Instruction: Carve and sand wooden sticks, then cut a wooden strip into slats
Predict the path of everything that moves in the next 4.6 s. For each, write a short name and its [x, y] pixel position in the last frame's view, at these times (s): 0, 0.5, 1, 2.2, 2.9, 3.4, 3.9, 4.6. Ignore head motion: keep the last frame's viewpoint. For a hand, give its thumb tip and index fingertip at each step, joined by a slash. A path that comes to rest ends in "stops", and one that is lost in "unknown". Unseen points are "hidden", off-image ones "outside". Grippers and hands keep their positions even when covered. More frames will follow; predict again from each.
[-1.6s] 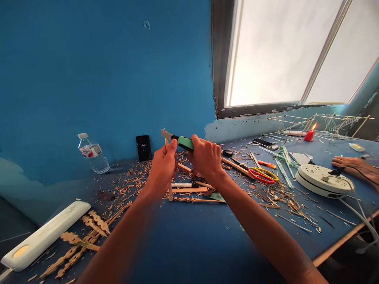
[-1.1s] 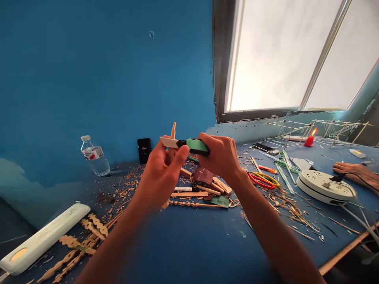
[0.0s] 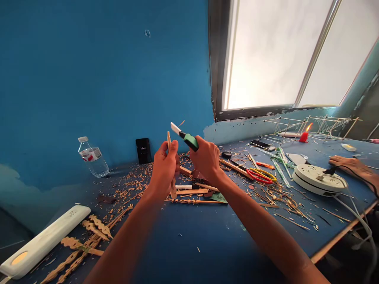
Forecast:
green utility knife: [188, 140] [203, 140] [193, 196] hidden [199, 210] stops
carved pointed wooden stick: [171, 162] [173, 164] [159, 169] [189, 232] outside outside outside hidden
green-backed brown sandpaper sheet: [202, 173] [202, 173] [202, 173] [207, 204] [207, 256] [214, 271] outside outside
left hand: [176, 140]/[180, 149] [182, 142]/[185, 139] [163, 127]/[177, 143] [197, 215]/[200, 244] [181, 262]/[189, 261] outside outside outside
right hand: [194, 147]/[194, 148] [198, 128]/[196, 139] [192, 202]/[191, 193] [205, 222]/[223, 164] [251, 242]/[227, 216] unknown

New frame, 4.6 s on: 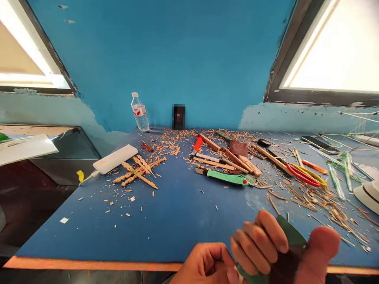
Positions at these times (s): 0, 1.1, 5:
green-backed brown sandpaper sheet: [285, 252] hidden [206, 231]
left hand: [239, 271]/[229, 274] [212, 225]/[218, 215] unknown

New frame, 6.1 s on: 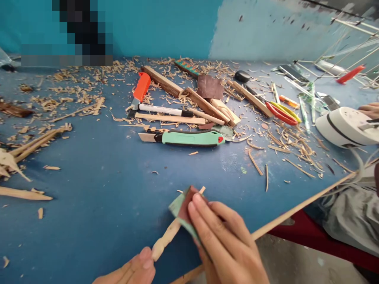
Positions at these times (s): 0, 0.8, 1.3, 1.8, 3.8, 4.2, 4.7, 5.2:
green utility knife: [185, 138] [185, 138] [180, 128] [216, 254] [203, 208] [259, 83] [219, 236] [233, 102]
carved pointed wooden stick: hidden hidden [179, 230] [172, 227] [150, 202] [165, 236] [157, 243] [155, 257]
green-backed brown sandpaper sheet: [187, 210] [248, 159] [243, 157] stops
right hand: [204, 231]/[191, 209] [237, 164]/[237, 134] [199, 139]/[191, 129] outside/[223, 229] [201, 257]/[208, 209] [258, 95]/[254, 98] unknown

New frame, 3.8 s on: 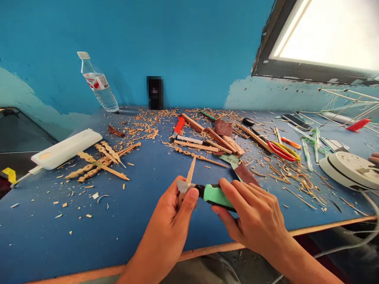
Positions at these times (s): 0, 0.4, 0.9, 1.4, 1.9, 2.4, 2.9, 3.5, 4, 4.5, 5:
green utility knife: [214, 195] [252, 130] [223, 208] [237, 139] [200, 190] [197, 185] stops
carved pointed wooden stick: [187, 183] [194, 199] [191, 197] [188, 206] [105, 152] [114, 149] stops
narrow pale wooden strip: [197, 146] [197, 146] [197, 146] [197, 146] [197, 146] [197, 146] [197, 146] [194, 137] [200, 163] [186, 111] [196, 127]
wide pale wooden strip: [235, 145] [235, 145] [235, 145] [235, 145] [235, 145] [235, 145] [235, 145] [235, 145] [235, 145] [235, 145] [236, 138]
left hand: [197, 182]/[191, 200] [200, 198]/[201, 220] [193, 205]/[196, 213] [195, 205]/[195, 208] [98, 152]/[111, 141] [108, 156]/[123, 148] unknown
right hand: [212, 206]/[217, 187] [248, 137]/[249, 138] [232, 221]/[225, 197] [237, 151]/[241, 149] [201, 196]/[200, 185] [233, 141]/[228, 140] [226, 141]/[223, 143] [208, 142]/[208, 149] [220, 191]/[210, 197] [243, 131]/[239, 134] [248, 141]/[243, 133]

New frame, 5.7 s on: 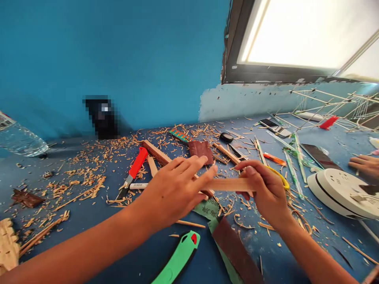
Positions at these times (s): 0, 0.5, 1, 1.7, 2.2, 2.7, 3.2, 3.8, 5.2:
wide pale wooden strip: [225, 185] [162, 213] [159, 202] [160, 164] [160, 164] [160, 164] [160, 164] hidden [174, 165]
wooden strip with dark reddish face: [228, 155] [228, 155] [237, 158] [261, 210] [223, 208] [186, 174] [192, 179] [194, 187] [218, 163]
left hand: [203, 190]/[215, 170] [139, 217]/[154, 208] [144, 210]/[153, 207] [255, 198]/[246, 177] [250, 221]/[224, 199] [209, 185]/[196, 175] [208, 198]/[204, 170] [204, 206]/[205, 176] [190, 177]/[188, 164]
right hand: [245, 168]/[235, 171] [261, 173]/[263, 176] [242, 168]/[243, 165] [272, 228]/[235, 217] [254, 247]/[220, 237] [222, 208]/[209, 209] [225, 207]/[213, 194] [224, 212]/[218, 194] [240, 183]/[218, 162]

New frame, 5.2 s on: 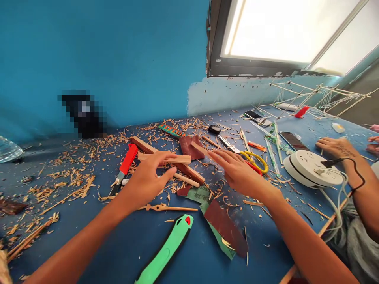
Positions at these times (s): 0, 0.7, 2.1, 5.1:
wide pale wooden strip: [165, 159] [171, 153] outside outside
wooden strip with dark reddish face: [206, 154] [222, 158] stops
red and yellow scissors: [242, 155] [239, 156] outside outside
left hand: [180, 168]/[178, 156] [170, 158]/[169, 151] unknown
right hand: [226, 169]/[206, 152] [245, 164]/[248, 161] unknown

